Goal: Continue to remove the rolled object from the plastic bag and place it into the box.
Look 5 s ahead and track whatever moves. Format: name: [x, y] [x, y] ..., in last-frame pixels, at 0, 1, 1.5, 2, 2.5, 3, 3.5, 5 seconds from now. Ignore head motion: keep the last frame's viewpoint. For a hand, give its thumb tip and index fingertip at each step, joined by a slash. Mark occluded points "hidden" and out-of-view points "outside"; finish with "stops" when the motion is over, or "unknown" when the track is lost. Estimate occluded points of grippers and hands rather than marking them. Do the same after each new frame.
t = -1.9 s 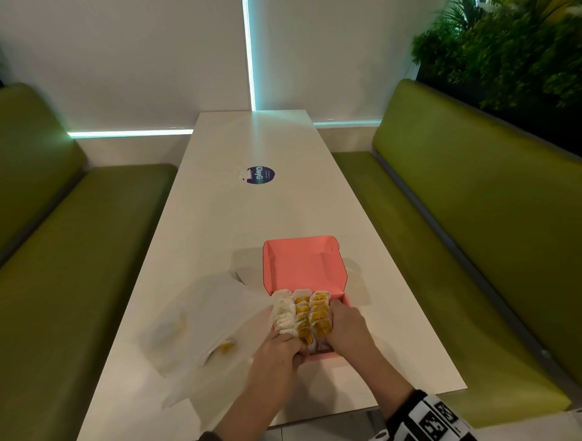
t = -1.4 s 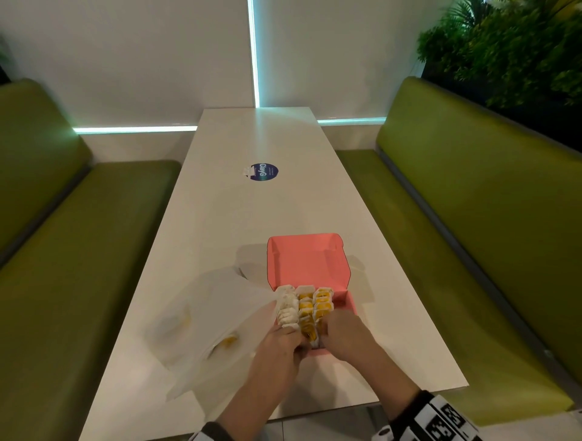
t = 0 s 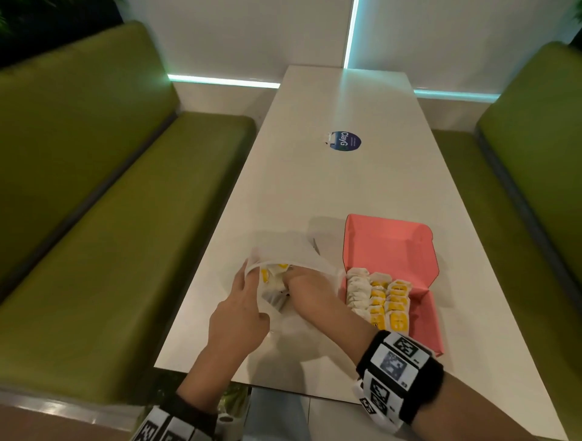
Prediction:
translucent white plastic bag: [289, 268] [305, 284] [325, 291] stops
rolled tea bag with yellow tag: hidden [354, 277] [364, 292] [413, 270] [402, 348] [403, 303] [405, 296] [394, 293]
rolled tea bag with yellow tag: hidden hidden [340, 274] [325, 264] [336, 283] [370, 304] [368, 300] [363, 297]
left hand: [259, 313]/[259, 265] [296, 287]/[293, 290] [352, 264]/[367, 265] [341, 258]/[354, 262] [354, 284]/[365, 271] [402, 310]/[403, 295] [392, 293]/[397, 291] [395, 296]/[399, 297]
right hand: [291, 287]/[285, 286] [352, 291]/[349, 278] [356, 296]/[385, 275] [411, 274]/[427, 277] [406, 341]/[400, 327] [403, 300]/[407, 292] [411, 298]/[423, 296] [415, 299]/[415, 317]

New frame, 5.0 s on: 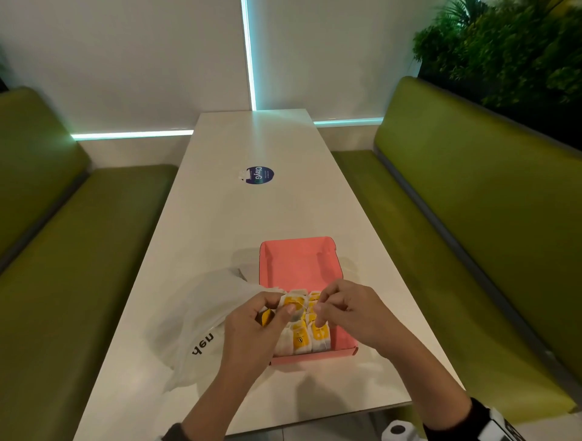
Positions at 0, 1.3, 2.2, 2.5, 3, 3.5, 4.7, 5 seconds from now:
rolled tea bag with yellow tag: [294, 306] [305, 306] [302, 312] [308, 312] [318, 305] [332, 331] [320, 335] [317, 336]
rolled tea bag with yellow tag: [266, 317] [272, 322] [268, 317] [273, 318] [279, 321] hidden [287, 329] [282, 349]
left hand: [294, 308]/[295, 308] [301, 308]/[300, 299] [293, 303]/[297, 302] [299, 305]/[304, 300] [301, 314]/[305, 308] [312, 338]/[311, 332] [299, 329]/[302, 323] [298, 350]/[298, 346]
right hand: [313, 306]/[316, 322] [310, 295]/[317, 294] [330, 324]/[318, 323] [307, 314]/[315, 309] [320, 318]/[330, 313] [332, 333]/[334, 335] [329, 320]/[325, 303] [323, 338]/[315, 343]

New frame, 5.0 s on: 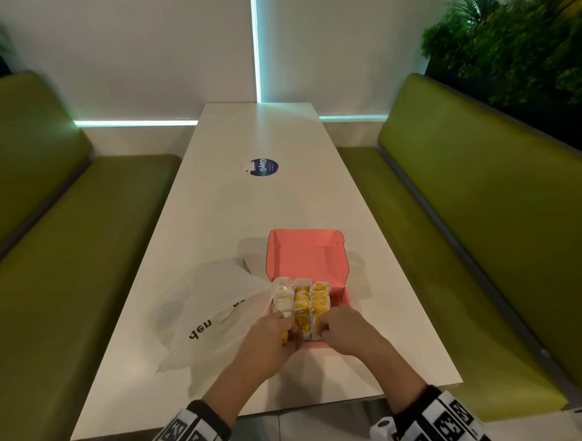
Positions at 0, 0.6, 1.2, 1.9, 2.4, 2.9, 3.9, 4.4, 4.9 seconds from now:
rolled tea bag with yellow tag: [285, 336] [282, 338] [283, 339] [290, 290] [275, 308] [285, 290] [303, 269] stops
left hand: [301, 338]/[301, 335] [300, 337]/[301, 333] [300, 340]/[301, 336] [263, 307]/[262, 291] [268, 321]/[263, 299] [283, 307]/[280, 300] [293, 289]/[296, 288] [306, 304]/[315, 298] [265, 270]/[275, 272]
right hand: [325, 328]/[317, 333] [320, 332]/[319, 341] [322, 332]/[311, 335] [289, 297]/[296, 297] [270, 312]/[276, 310] [278, 311]/[280, 296] [305, 270]/[302, 267] stops

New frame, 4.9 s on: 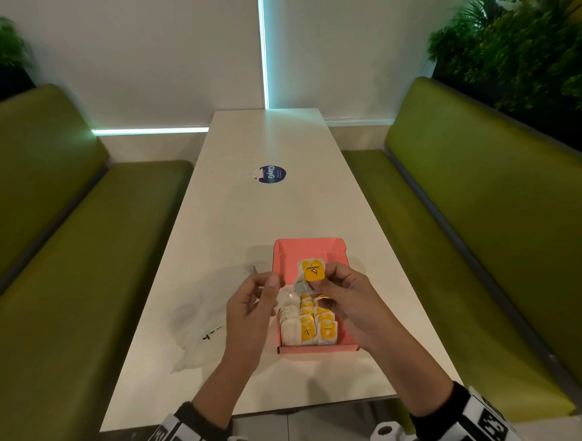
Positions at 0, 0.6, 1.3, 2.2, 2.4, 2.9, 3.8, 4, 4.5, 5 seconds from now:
rolled tea bag with yellow tag: [311, 275] [306, 291] [318, 302] [347, 336] [346, 336] [344, 340] [346, 351] [343, 353] [330, 356] [327, 349]
left hand: [273, 280]/[283, 280] [306, 302]/[305, 300] [316, 309]/[317, 310] [325, 343]/[324, 330] [324, 345]/[323, 332] [320, 339]/[324, 325] [322, 335]/[323, 323] [321, 333]/[322, 321] [324, 333]/[320, 328] [311, 327]/[314, 317]
right hand: [308, 279]/[309, 277] [307, 289]/[311, 285] [310, 310]/[320, 300] [345, 336]/[347, 336] [342, 332]/[345, 334] [342, 340]/[343, 340] [340, 350]/[338, 347] [343, 353]/[333, 348] [333, 357]/[321, 360] [337, 336]/[333, 327]

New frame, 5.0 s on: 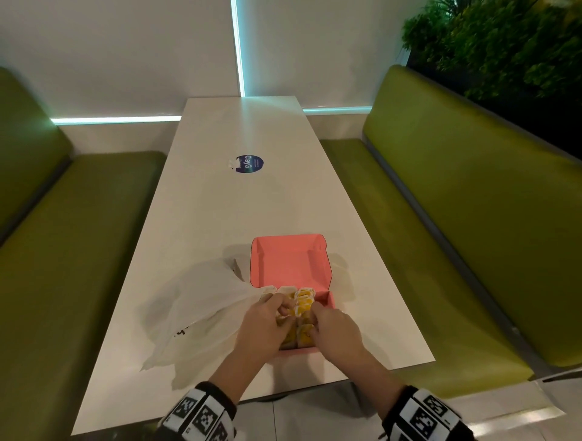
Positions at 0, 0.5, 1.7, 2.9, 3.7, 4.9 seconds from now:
translucent white plastic bag: [200, 307] [200, 307] [200, 307] [199, 315] [207, 327] [194, 324]
left hand: [290, 315]/[292, 305] [289, 346]/[289, 339] [289, 346]/[294, 342] [163, 340]/[176, 286] [165, 337]/[190, 320] [148, 355]/[157, 324]
right hand: [316, 322]/[312, 313] [311, 330]/[311, 321] [307, 318]/[307, 310] [229, 306]/[225, 303] [208, 311]/[212, 317] [202, 341]/[205, 321]

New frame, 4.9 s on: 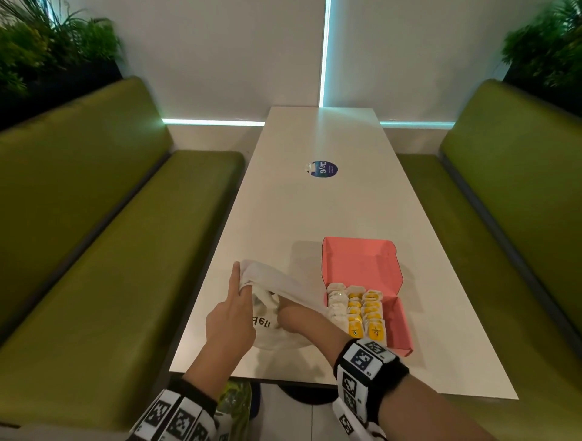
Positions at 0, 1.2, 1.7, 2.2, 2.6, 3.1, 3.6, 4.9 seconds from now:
translucent white plastic bag: [277, 302] [287, 303] [284, 297] [284, 296] [282, 303] [290, 306] [282, 283] [268, 288]
bunch of rolled tea bags: hidden hidden [275, 309] [275, 318] [287, 307] [286, 321] [309, 291] [386, 298]
left hand: [238, 319]/[246, 295] [262, 302]/[262, 274] [244, 304]/[253, 270] [241, 312]/[251, 261] [254, 327]/[255, 271] [256, 326]/[262, 277] [260, 309]/[263, 260] [293, 302]/[292, 281]
right hand: [276, 320]/[278, 303] [261, 314]/[274, 297] [279, 317]/[264, 308] [278, 324]/[263, 325] [291, 318]/[287, 314] [287, 319]/[284, 320] [304, 299]/[305, 292] [366, 299]/[370, 287]

